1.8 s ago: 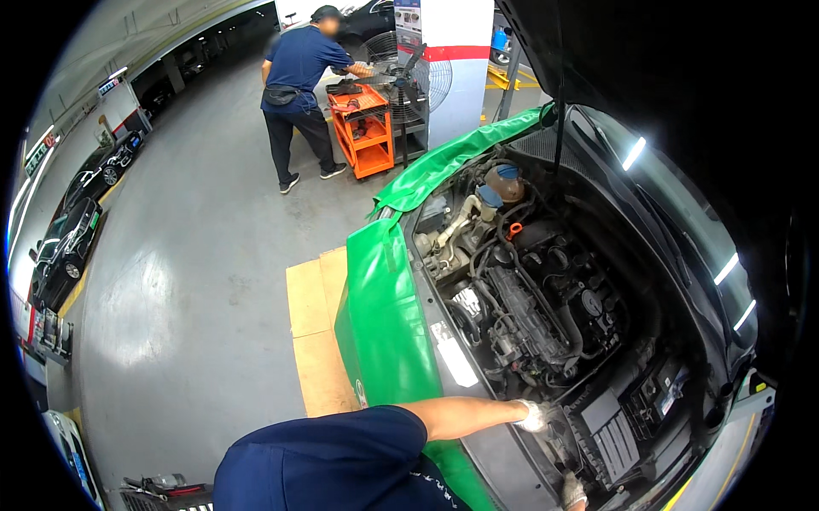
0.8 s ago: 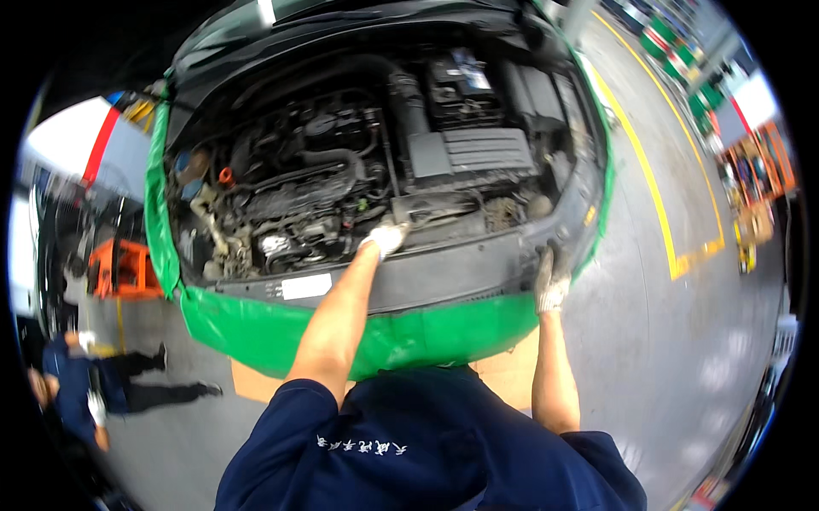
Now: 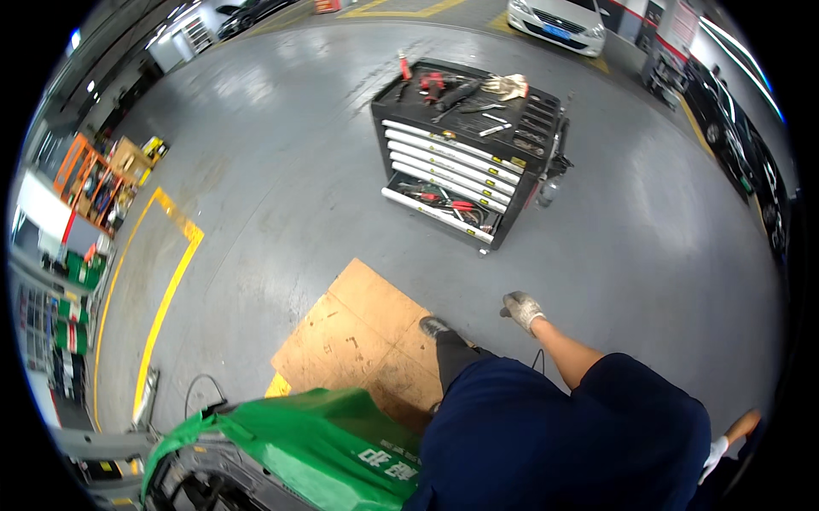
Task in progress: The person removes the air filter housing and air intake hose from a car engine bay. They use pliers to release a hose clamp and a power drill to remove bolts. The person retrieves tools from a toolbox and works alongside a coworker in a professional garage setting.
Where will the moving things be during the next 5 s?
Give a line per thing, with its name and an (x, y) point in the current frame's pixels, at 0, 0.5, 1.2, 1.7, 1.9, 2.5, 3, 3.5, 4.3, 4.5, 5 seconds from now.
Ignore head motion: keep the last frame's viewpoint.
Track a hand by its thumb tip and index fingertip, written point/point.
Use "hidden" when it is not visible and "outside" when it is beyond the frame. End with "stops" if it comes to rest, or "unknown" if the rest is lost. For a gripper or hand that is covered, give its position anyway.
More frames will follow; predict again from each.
small dark screw: hidden hidden hidden hidden hidden (532, 140) (529, 135) (527, 130) (493, 115) (489, 116) (466, 123)
left hand: outside (371, 378)/(363, 388) (359, 231)/(358, 239) (381, 206)/(379, 213) (385, 196)/(382, 202) (401, 201)/(397, 204) (395, 213)/(392, 218) (445, 151)/(446, 151) (491, 117)/(492, 122) (490, 118)/(491, 122) (460, 118)/(463, 118)
right hand: (502, 297)/(502, 302) (492, 213)/(490, 212) (532, 141)/(536, 142) (518, 148)/(525, 152) (520, 146)/(525, 150) (532, 141)/(534, 140) (517, 145)/(520, 147) (528, 129)/(528, 132) (498, 112)/(497, 106) (493, 112)/(492, 107) (495, 119)/(499, 123)

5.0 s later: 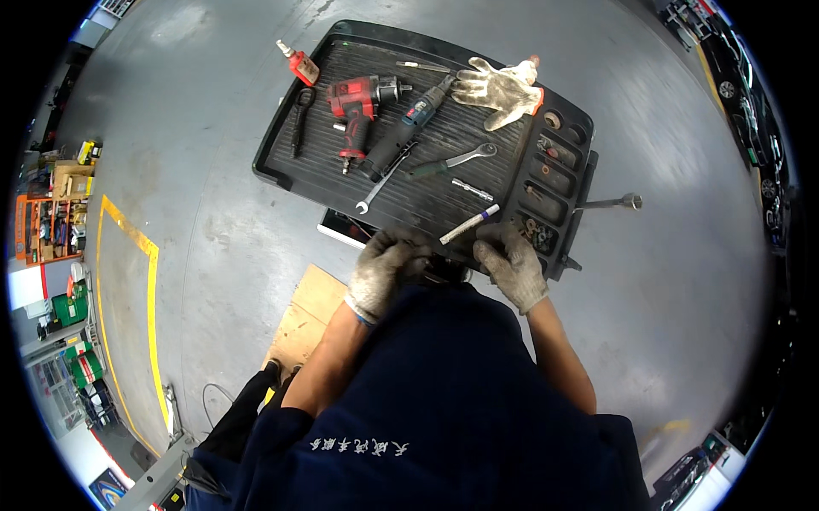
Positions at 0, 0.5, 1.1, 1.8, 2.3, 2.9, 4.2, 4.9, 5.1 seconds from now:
cordless power ratchet: (409, 125) (409, 125) (419, 129) (542, 396) (539, 407) (536, 416) (476, 344) stops
socket set drawer: hidden hidden hidden hidden (415, 243) (386, 278) stops
small dark screw: (420, 257) (341, 238) hidden hidden hidden hidden hidden hidden hidden
left hand: (410, 245)/(415, 237) (332, 248)/(337, 233) (303, 264)/(307, 250) (440, 284)/(440, 279) (465, 241)/(477, 235) (424, 298)/(426, 297) (338, 294)/(344, 293) (364, 306)/(364, 295) (370, 310)/(368, 299)
right hand: (477, 248)/(484, 235) (439, 244)/(444, 230) (410, 115)/(438, 115) (527, 409)/(540, 390) (511, 461)/(516, 457) (522, 435)/(531, 424) (487, 378)/(489, 362) stops

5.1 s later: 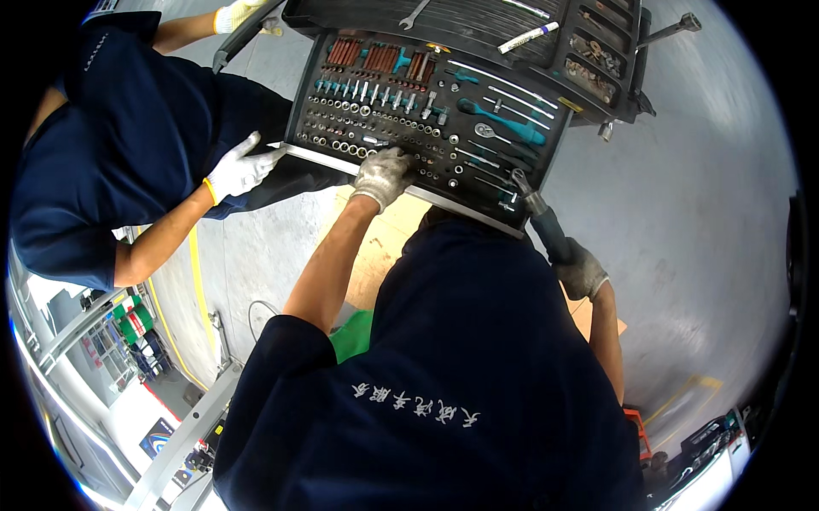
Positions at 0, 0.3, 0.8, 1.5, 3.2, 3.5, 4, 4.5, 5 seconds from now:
cordless power ratchet: (544, 222) (542, 221) (540, 221) (545, 220) (434, 448) (410, 476) (371, 466) (365, 461) (366, 471)
small screwdriver bit socket: hidden hidden hidden hidden (429, 509) (402, 478) (392, 472) (382, 491) (388, 493)
chrome socket adapter: hidden hidden hidden hidden (420, 481) (392, 481) (380, 473) (380, 470) (382, 479)
left hand: (412, 178)/(410, 165) (419, 175)/(419, 166) (432, 86)/(423, 77) (418, 83)/(406, 76) (429, 505)/(432, 503) (421, 500)/(416, 495) (403, 498)/(399, 490) (388, 500)/(386, 493) (396, 495)/(399, 495)
right hand: (554, 271)/(554, 251) (552, 270)/(555, 251) (546, 267)/(552, 250) (555, 267)/(558, 247) (468, 449)/(455, 444) (436, 484)/(427, 469) (377, 470)/(381, 463) (368, 464)/(369, 457) (364, 477)/(371, 469)

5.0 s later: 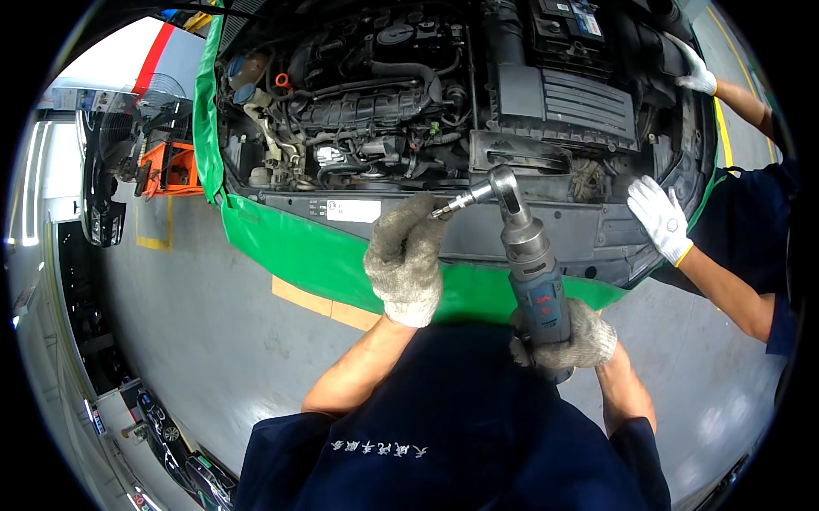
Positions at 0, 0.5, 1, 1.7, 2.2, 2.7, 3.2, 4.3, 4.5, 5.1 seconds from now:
cordless power ratchet: (536, 275) (547, 280) (548, 390) outside (421, 506) (437, 510) (440, 499) (427, 499) (424, 493) outside
socket set drawer: outside outside outside outside outside outside outside (504, 510) stops
small screwdriver bit socket: (450, 207) (462, 215) (554, 337) hidden hidden outside stops
chrome socket adapter: (480, 193) (488, 204) (559, 311) (422, 484) outside (409, 510) (417, 504) hidden hidden hidden
left hand: (424, 221)/(412, 203) (434, 218)/(436, 210) (548, 339)/(556, 327) (538, 500)/(530, 494) outside outside (562, 508)/(558, 505) (548, 493)/(551, 493) (549, 495)/(551, 495) outside
right hand: (537, 360)/(524, 326) (542, 354)/(542, 316) (507, 443)/(520, 410) outside (427, 510)/(431, 506) outside (432, 506)/(436, 503) (429, 502)/(433, 496) (426, 498)/(430, 489) outside

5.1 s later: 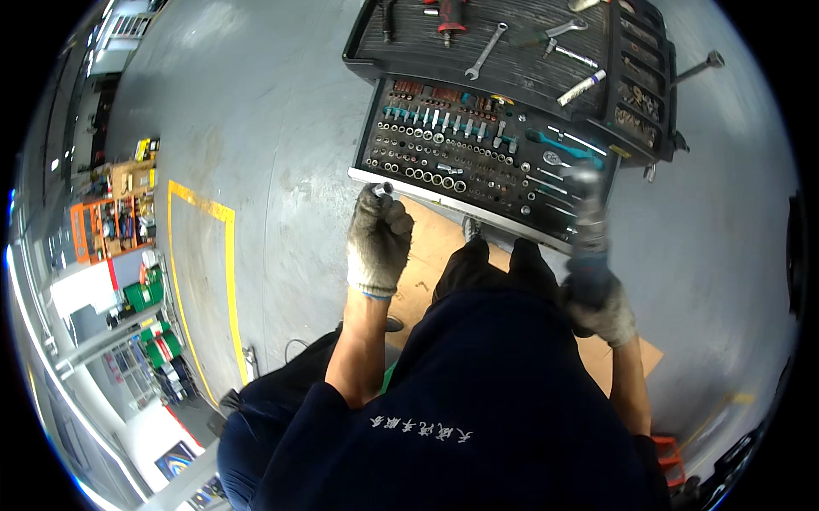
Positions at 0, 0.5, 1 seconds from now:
cordless power ratchet: (589, 243) (486, 290) (479, 391)
chrome socket adapter: hidden (422, 282) (418, 376)
chrome hex socket: (383, 190) (383, 364) (410, 434)
left hand: (365, 196)/(376, 192) (370, 385)/(364, 371) (416, 486)/(401, 487)
right hand: (569, 302)/(572, 268) (535, 341)/(498, 311) (538, 422)/(505, 421)

